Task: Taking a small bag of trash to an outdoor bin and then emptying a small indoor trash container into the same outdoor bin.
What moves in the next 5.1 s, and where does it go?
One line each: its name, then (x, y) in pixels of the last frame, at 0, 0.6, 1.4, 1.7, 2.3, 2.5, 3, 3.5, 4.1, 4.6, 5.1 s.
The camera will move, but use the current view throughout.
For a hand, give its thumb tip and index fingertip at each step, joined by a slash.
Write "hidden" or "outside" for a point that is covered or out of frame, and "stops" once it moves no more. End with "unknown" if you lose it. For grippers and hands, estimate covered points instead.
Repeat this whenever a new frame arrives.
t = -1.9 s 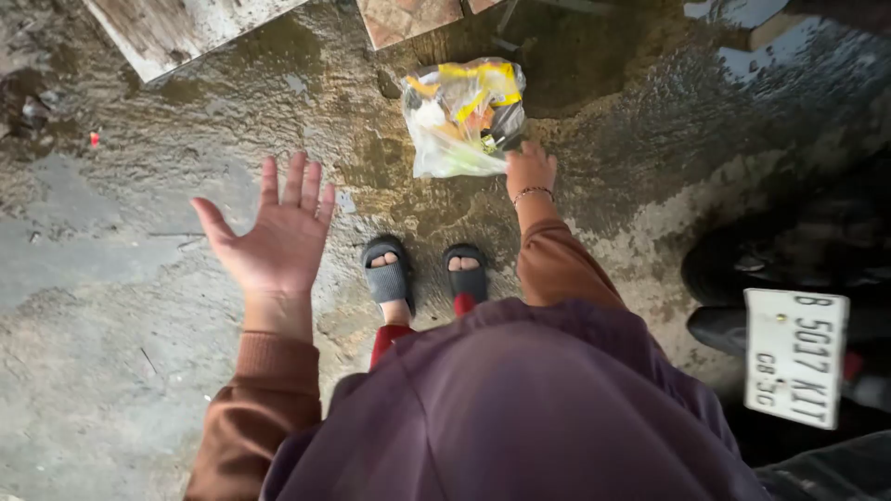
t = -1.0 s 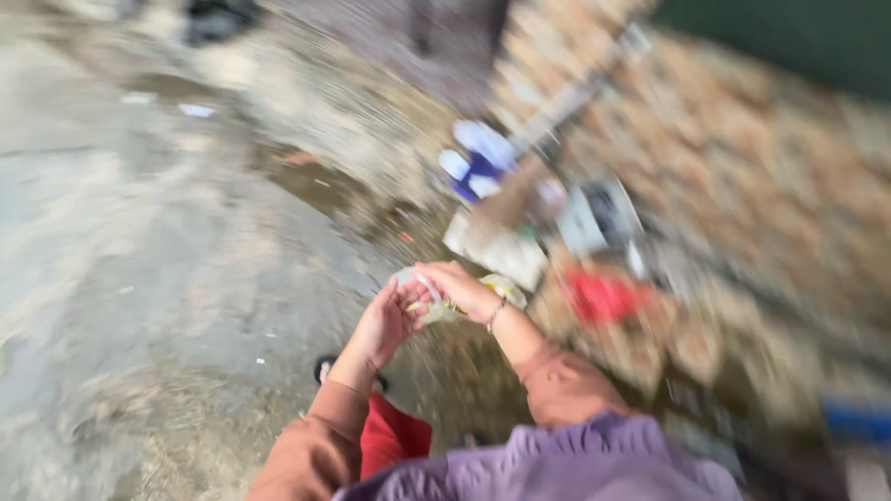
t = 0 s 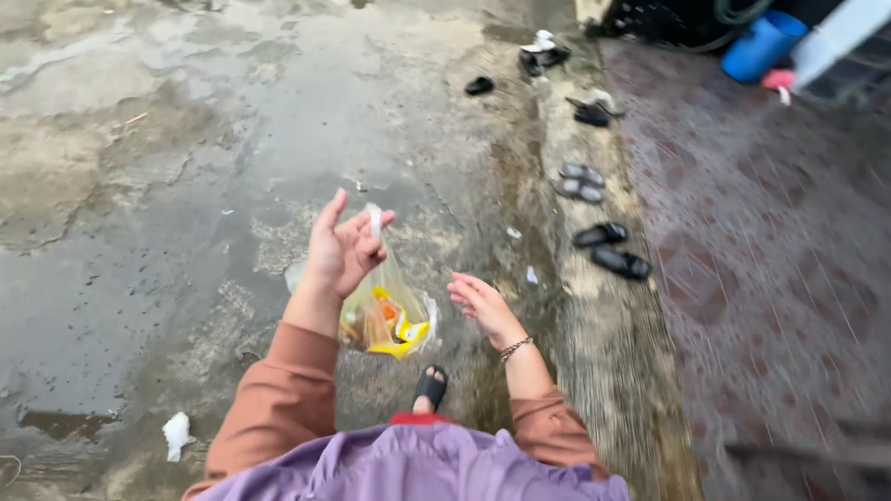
small translucent plastic trash bag with yellow wrapper and scraps: (381, 315) (461, 70) outside outside outside outside outside outside outside outside outside
left hand: (342, 191)/(388, 214) (400, 9)/(434, 26) outside outside outside outside outside outside outside outside outside
right hand: (461, 286)/(455, 277) (486, 131)/(501, 109) (516, 62)/(513, 67) outside outside outside outside outside outside outside outside

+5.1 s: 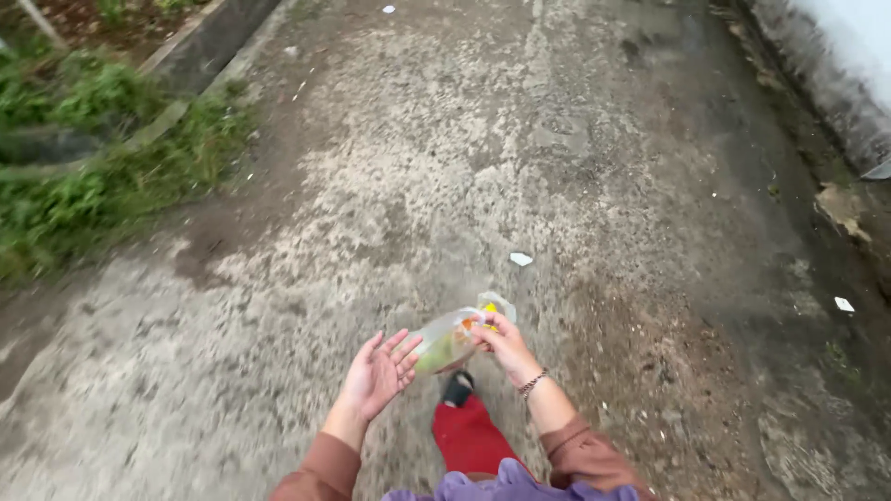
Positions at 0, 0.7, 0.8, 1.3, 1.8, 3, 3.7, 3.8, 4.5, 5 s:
small translucent plastic trash bag with yellow wrapper and scraps: (454, 338) (463, 143) (452, 121) (436, 34) outside outside outside outside outside outside
left hand: (377, 333)/(406, 331) (372, 154)/(388, 156) (362, 141)/(376, 142) (393, 47)/(405, 50) outside outside outside outside outside outside
right hand: (478, 326)/(472, 319) (468, 131)/(465, 133) (467, 110)/(464, 111) (463, 28)/(460, 33) outside outside outside outside outside outside

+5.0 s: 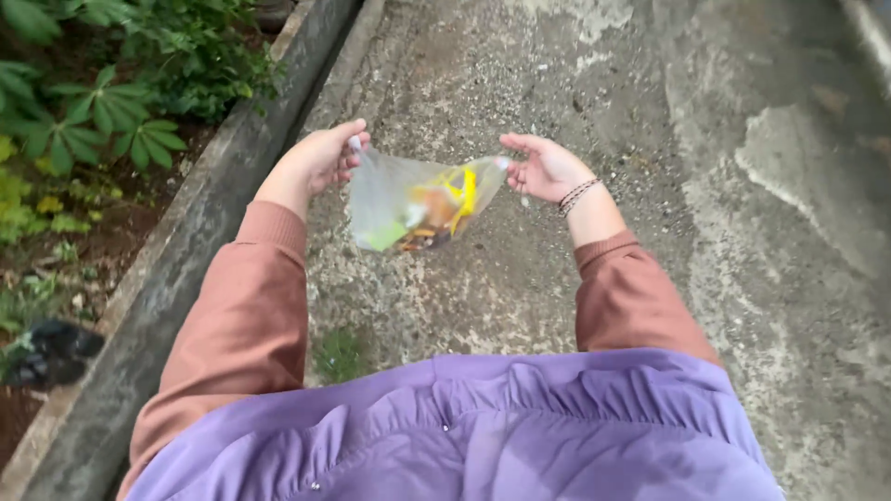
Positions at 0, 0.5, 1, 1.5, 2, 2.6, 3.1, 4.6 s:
small translucent plastic trash bag with yellow wrapper and scraps: (420, 203) (442, 124) (416, 36) outside outside outside outside outside
left hand: (362, 130)/(366, 146) outside/(401, 16) outside outside outside outside outside outside
right hand: (513, 140)/(502, 145) outside outside outside outside outside outside outside

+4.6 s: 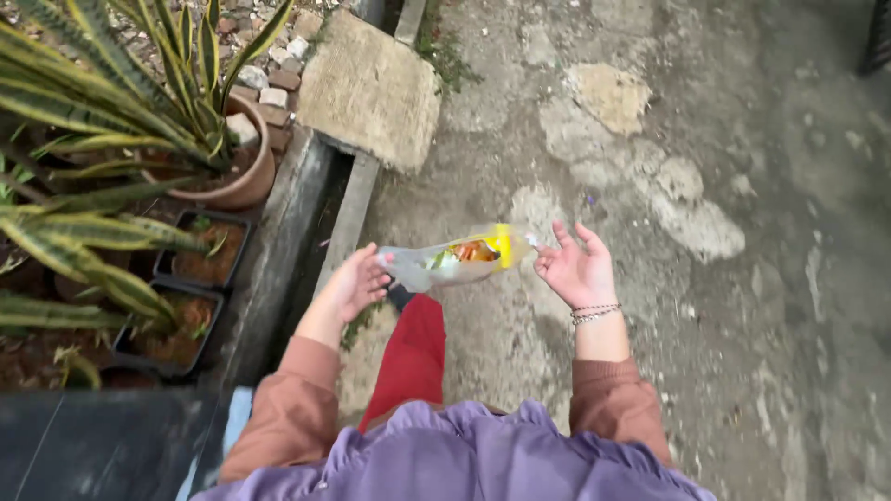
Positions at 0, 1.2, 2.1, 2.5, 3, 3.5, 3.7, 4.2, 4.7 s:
small translucent plastic trash bag with yellow wrapper and scraps: (454, 259) (356, 55) outside outside outside outside hidden hidden hidden
left hand: (374, 247)/(395, 261) outside outside outside outside outside outside outside (615, 92)/(595, 133)
right hand: (582, 225)/(559, 225) outside outside outside outside outside outside outside (460, 176)/(479, 199)

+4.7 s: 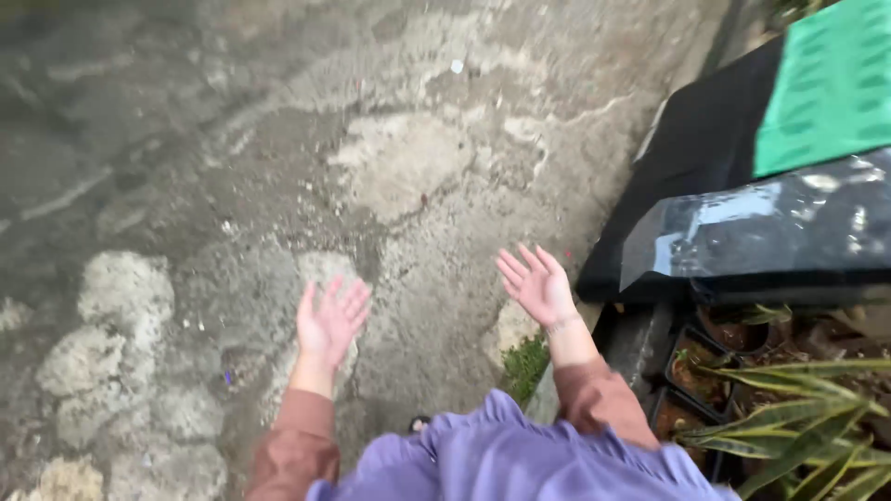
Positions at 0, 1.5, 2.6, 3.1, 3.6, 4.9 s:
left hand: (307, 281)/(339, 271) outside unknown
right hand: (537, 238)/(512, 234) outside outside outside outside outside

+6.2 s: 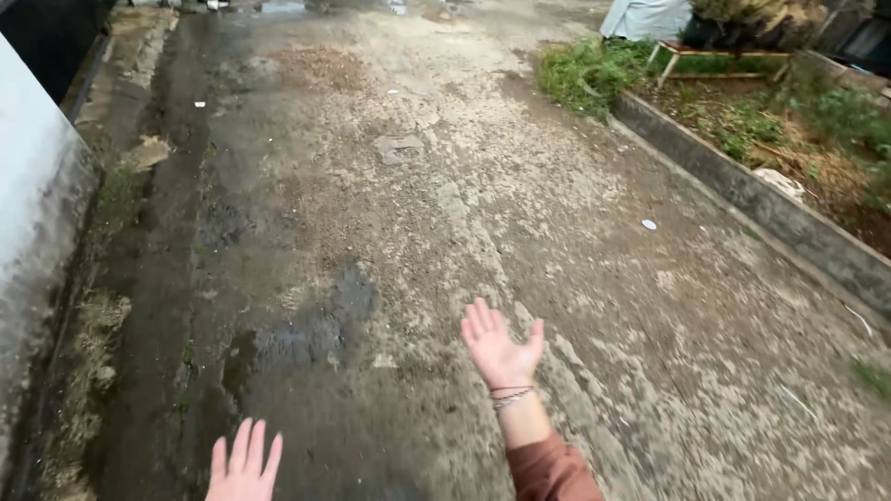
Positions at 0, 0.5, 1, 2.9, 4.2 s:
left hand: (152, 493)/(227, 414) (43, 326)/(110, 283) (56, 194)/(115, 184) (118, 15)/(139, 22) outside
right hand: (543, 321)/(493, 308) (427, 182)/(405, 179) (351, 119)/(337, 122) outside outside

